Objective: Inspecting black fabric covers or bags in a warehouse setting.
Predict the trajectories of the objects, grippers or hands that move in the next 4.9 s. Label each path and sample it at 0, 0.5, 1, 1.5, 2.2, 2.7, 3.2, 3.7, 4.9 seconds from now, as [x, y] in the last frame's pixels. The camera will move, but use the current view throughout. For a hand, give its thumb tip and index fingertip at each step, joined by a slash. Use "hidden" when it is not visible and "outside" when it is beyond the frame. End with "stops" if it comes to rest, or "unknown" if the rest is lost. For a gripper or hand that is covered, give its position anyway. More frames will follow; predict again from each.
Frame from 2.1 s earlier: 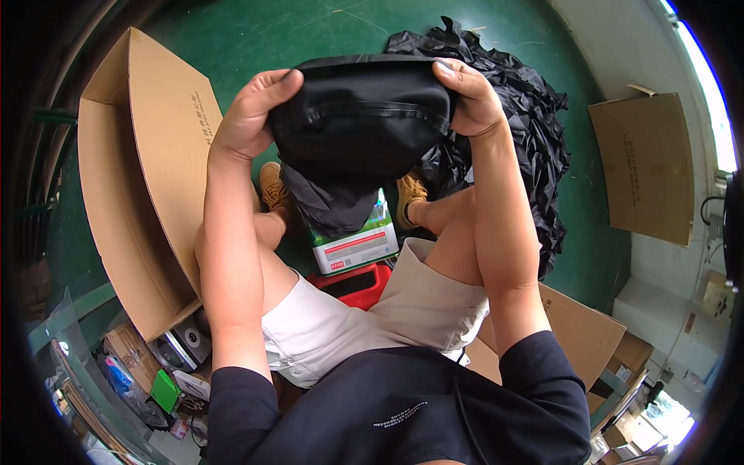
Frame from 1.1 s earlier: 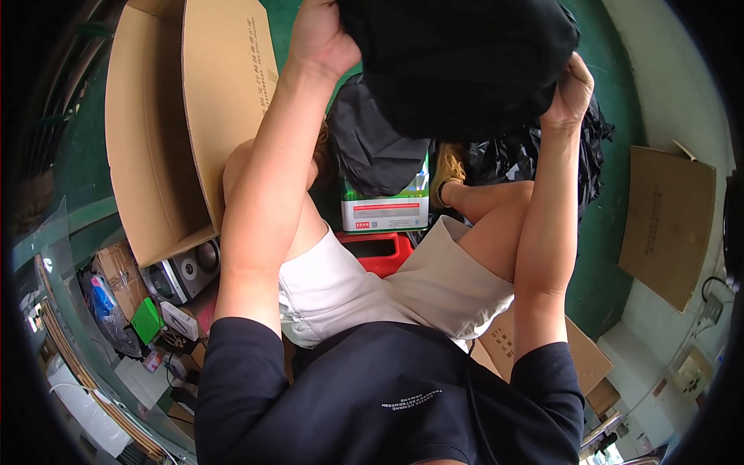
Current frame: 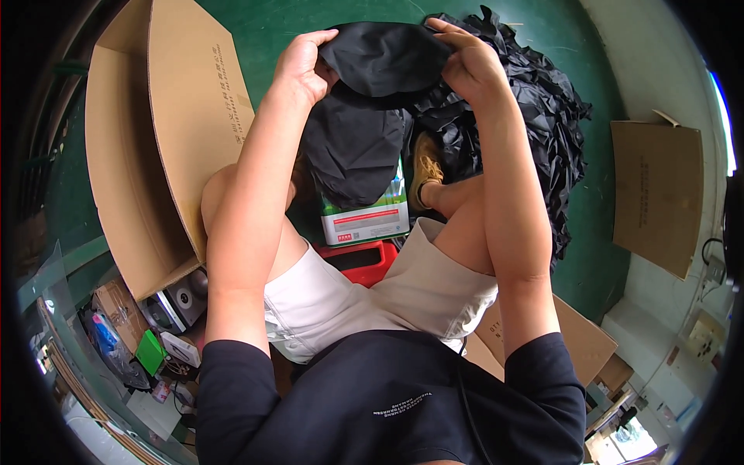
black fabric cover: [384, 58] [354, 81] [355, 138] [354, 140] [379, 107] [491, 73] [497, 246] [474, 267] [497, 267]
stack of black fabric covers: [355, 145] [355, 145] hidden hidden [392, 132] [539, 134] [498, 265] [472, 273] hidden
left hand: [338, 30]/[345, 30] [300, 70]/[306, 81] [318, 156]/[316, 164] [327, 141]/[307, 155] [358, 86]/[363, 88] [450, 29]/[467, 31] [451, 193]/[461, 195] [431, 247]/[439, 228] [460, 282]/[471, 236]
right hand: [440, 34]/[430, 18] [387, 74]/[382, 67] [392, 161]/[399, 158] [392, 168]/[403, 160] [393, 134]/[397, 141] [517, 83]/[504, 69] [492, 283]/[509, 293] [451, 324]/[469, 327] [480, 205]/[488, 205]

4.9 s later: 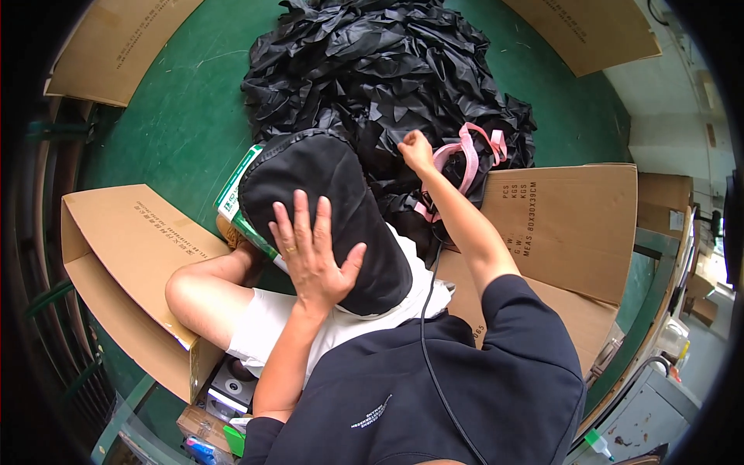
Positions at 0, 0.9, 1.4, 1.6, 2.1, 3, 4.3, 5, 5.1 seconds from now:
black fabric cover: [331, 215] [330, 365] [330, 365] [330, 365] [330, 365] [330, 365] hidden hidden hidden
black fabric cover: hidden [373, 155] [300, 337] [322, 297] [248, 329] [299, 309] [319, 232] [324, 222] [324, 222]
left hand: [355, 244]/[317, 203] [332, 249]/[312, 230] [312, 209]/[302, 234] [308, 213]/[300, 234] [236, 236]/[247, 250] [216, 262]/[263, 244] [257, 220]/[265, 212] [274, 258]/[280, 244] [262, 259]/[272, 247]
right hand: [392, 150]/[399, 144] [455, 114]/[452, 111] [373, 297]/[411, 145] [380, 230]/[419, 180] [316, 275]/[317, 176] [425, 181]/[401, 189] [382, 162]/[379, 172] [371, 171]/[374, 182] [382, 174]/[385, 179]

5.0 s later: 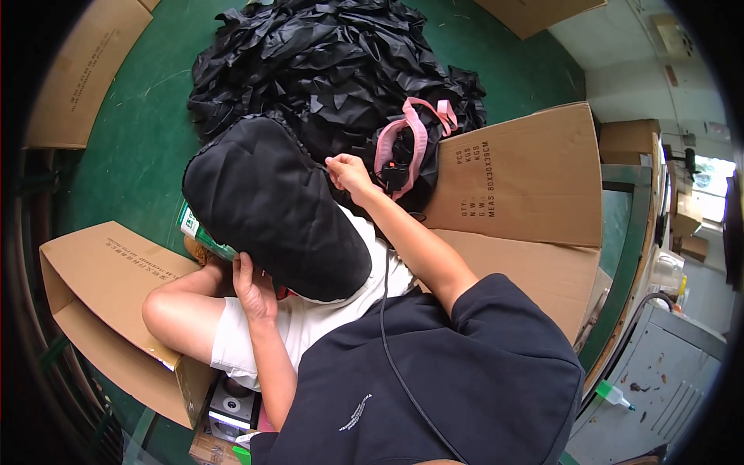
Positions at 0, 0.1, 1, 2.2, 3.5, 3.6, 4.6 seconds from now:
black fabric cover: hidden hidden hidden [280, 236] [313, 288] [314, 290] [262, 259]
left hand: [237, 255]/[243, 241] [227, 259]/[237, 246] [184, 264]/[191, 255] [224, 257]/[225, 236] [227, 284]/[190, 257] [230, 276]/[196, 244] [183, 255]/[205, 277]
right hand: [326, 157]/[330, 168] [340, 160]/[343, 164] [346, 116]/[346, 110] [331, 326]/[324, 325] [308, 221]/[281, 226] [298, 222]/[273, 230] [294, 174]/[301, 199]

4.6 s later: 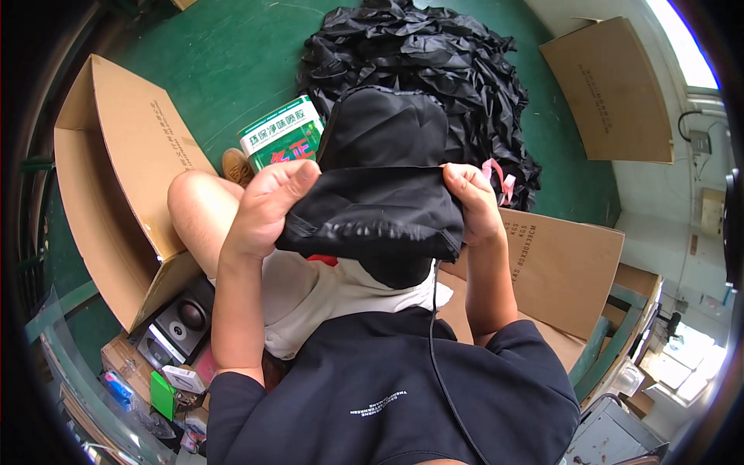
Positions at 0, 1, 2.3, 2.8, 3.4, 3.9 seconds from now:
black fabric cover: [372, 214] [387, 179] [381, 182] [385, 194] stops
left hand: [309, 159]/[309, 195] [321, 111]/[335, 125] [302, 169]/[314, 160] [192, 133]/[198, 129] [181, 127]/[188, 122] [196, 123]/[202, 121]
right hand: [450, 166]/[439, 188] [416, 94]/[411, 92] [402, 160]/[397, 164] [455, 197]/[453, 198] [428, 136]/[431, 144] [431, 113]/[429, 116]

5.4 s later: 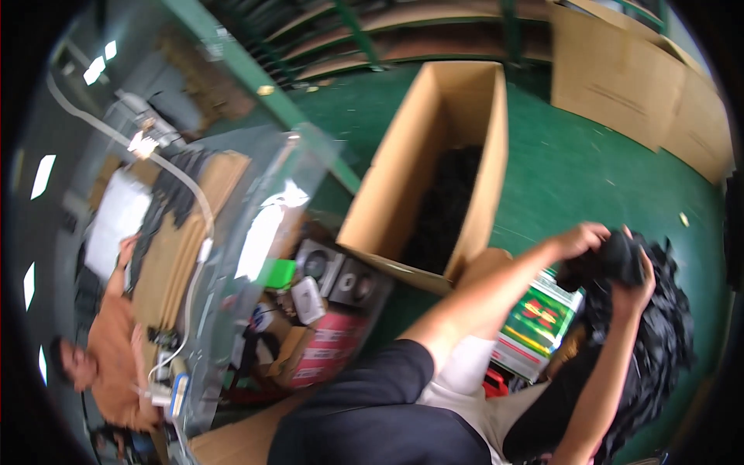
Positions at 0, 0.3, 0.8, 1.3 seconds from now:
black fabric cover: [607, 262] [619, 264] [613, 259] [577, 250]
left hand: [598, 246]/[612, 241] [596, 294]/[615, 254] [583, 249]/[590, 235] [575, 229]/[583, 225]
right hand: [642, 253]/[627, 230] [644, 253]/[628, 234] [645, 253]/[633, 234] [597, 250]/[622, 228]

